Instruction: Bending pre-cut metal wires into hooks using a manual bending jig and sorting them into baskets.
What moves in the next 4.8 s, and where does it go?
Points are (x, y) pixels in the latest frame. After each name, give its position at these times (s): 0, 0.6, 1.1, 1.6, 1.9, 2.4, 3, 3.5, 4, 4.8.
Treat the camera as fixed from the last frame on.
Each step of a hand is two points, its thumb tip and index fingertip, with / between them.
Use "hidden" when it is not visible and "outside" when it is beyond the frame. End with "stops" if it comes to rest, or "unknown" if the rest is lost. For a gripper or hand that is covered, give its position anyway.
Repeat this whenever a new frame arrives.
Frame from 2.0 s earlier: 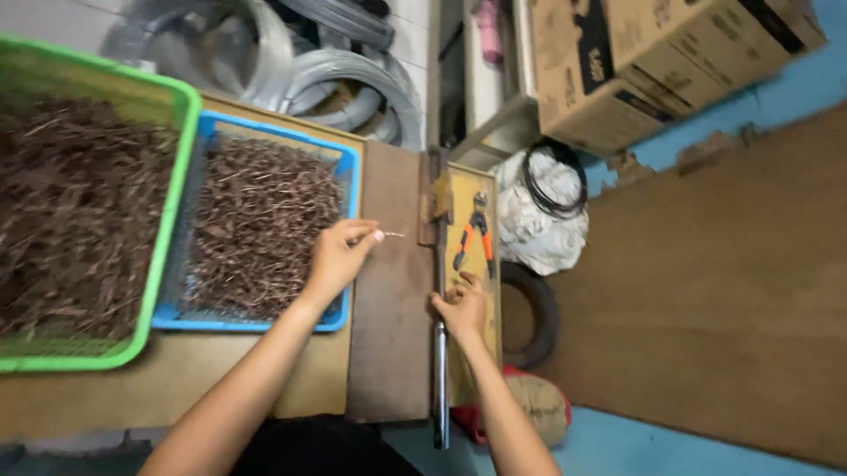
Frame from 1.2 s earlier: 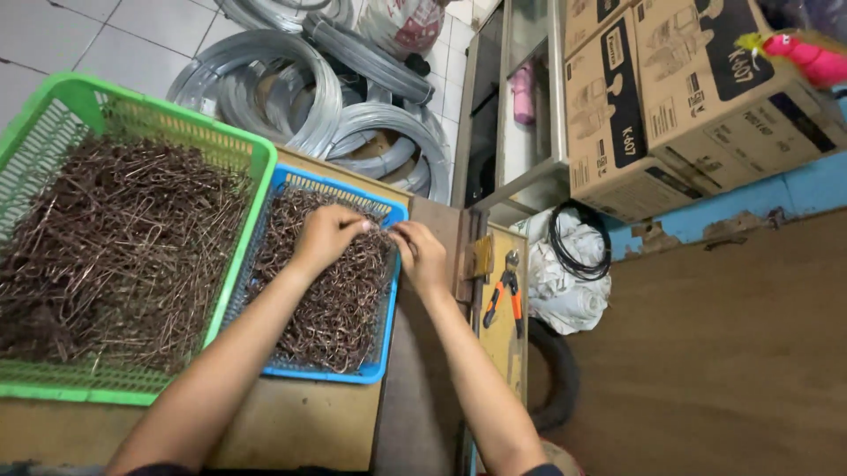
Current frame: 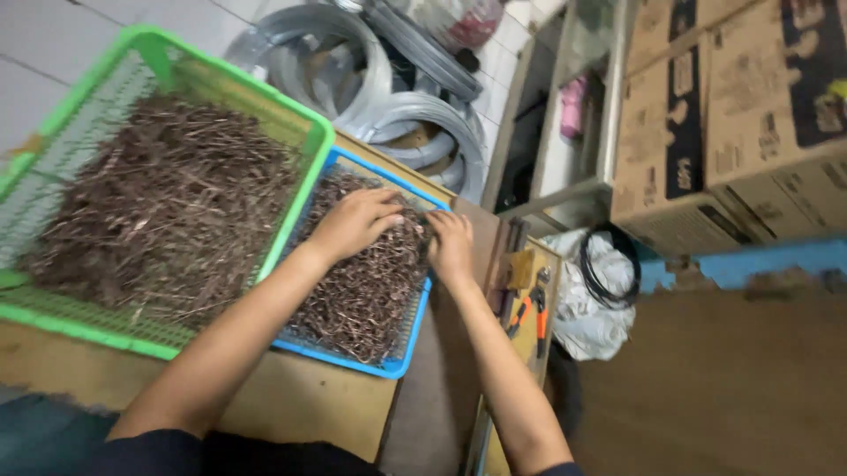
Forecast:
copper wire piece: hidden hidden (246, 214) (270, 232) (259, 255) (371, 336) (460, 341) (501, 324) (496, 277) (489, 276)
steel bending jig lever: (504, 324) (504, 324) (504, 324) (504, 324) (504, 324) (504, 324) (504, 324) (504, 324) (495, 367) (532, 368)
left hand: (400, 218)/(402, 208) (192, 251)/(179, 234) (182, 272)/(178, 257) (180, 268)/(174, 258) (243, 262)/(245, 251) (356, 344)/(362, 346) (453, 349)/(452, 352) (487, 323)/(493, 318) (482, 276)/(482, 273) (476, 273)/(474, 273)
right hand: (435, 236)/(423, 214) (238, 233)/(250, 219) (238, 219)/(256, 221) (267, 224)/(275, 227) (272, 253)/(272, 250) (384, 324)/(384, 307) (472, 334)/(468, 339) (520, 325)/(509, 330) (495, 357)/(503, 361) (531, 357)/(540, 363)

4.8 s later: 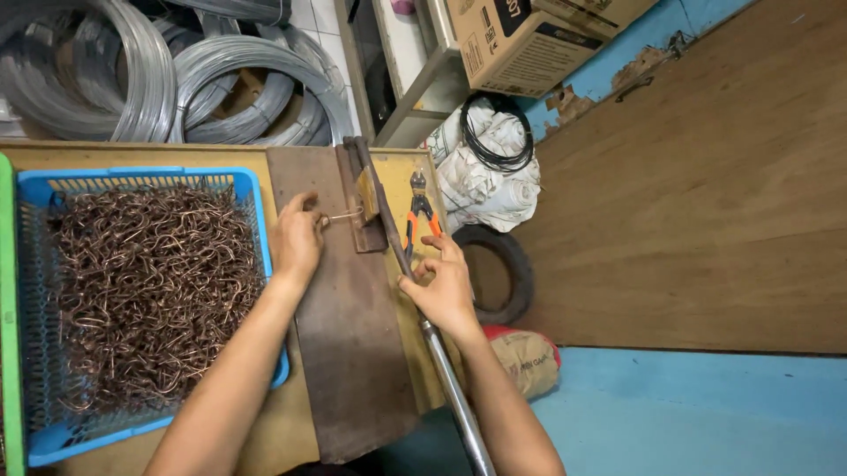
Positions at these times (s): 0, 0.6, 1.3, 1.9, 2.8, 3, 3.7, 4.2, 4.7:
copper wire piece: (344, 216) (356, 213) (360, 210) stops
steel bending jig lever: (413, 291) (410, 293) (396, 307) (404, 304) (392, 300) stops
left hand: (327, 220)/(326, 220) (348, 214)/(346, 211) (357, 209)/(355, 206) stops
right hand: (400, 283)/(414, 283) (399, 287)/(412, 288) (382, 294)/(400, 299) (399, 270)/(395, 320) (379, 272)/(370, 328) (386, 278)/(377, 328) (387, 279)/(378, 329) (389, 279)/(381, 324) (390, 281)/(384, 323)

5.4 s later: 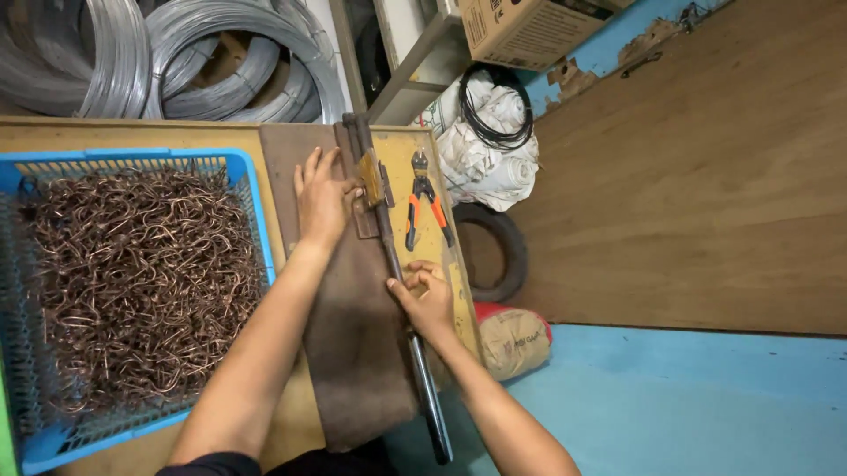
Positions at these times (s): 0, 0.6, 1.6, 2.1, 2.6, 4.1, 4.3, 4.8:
copper wire piece: (361, 193) (364, 207) (355, 271) (219, 383) hidden hidden hidden hidden
steel bending jig lever: (402, 295) (428, 263) (395, 293) (377, 301) stops
left hand: (360, 192)/(361, 188) (359, 207)/(360, 203) (341, 273)/(346, 268) (208, 389)/(210, 377) (116, 367)/(111, 350) outside outside outside
right hand: (392, 284)/(408, 290) (416, 255)/(428, 257) (385, 286)/(401, 289) (241, 387)/(226, 374) (132, 344)/(117, 328) outside outside outside

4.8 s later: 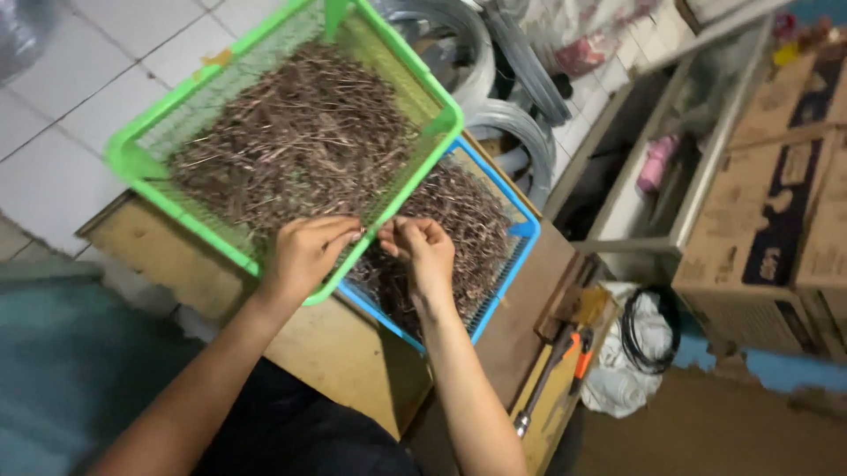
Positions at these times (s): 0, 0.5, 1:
copper wire piece: (372, 231) (510, 304) (574, 311)
left hand: (355, 234)/(364, 224) (491, 298)/(495, 294) (558, 304)/(556, 302)
right hand: (400, 222)/(400, 224) (561, 356)/(563, 348) (539, 370)/(545, 376)

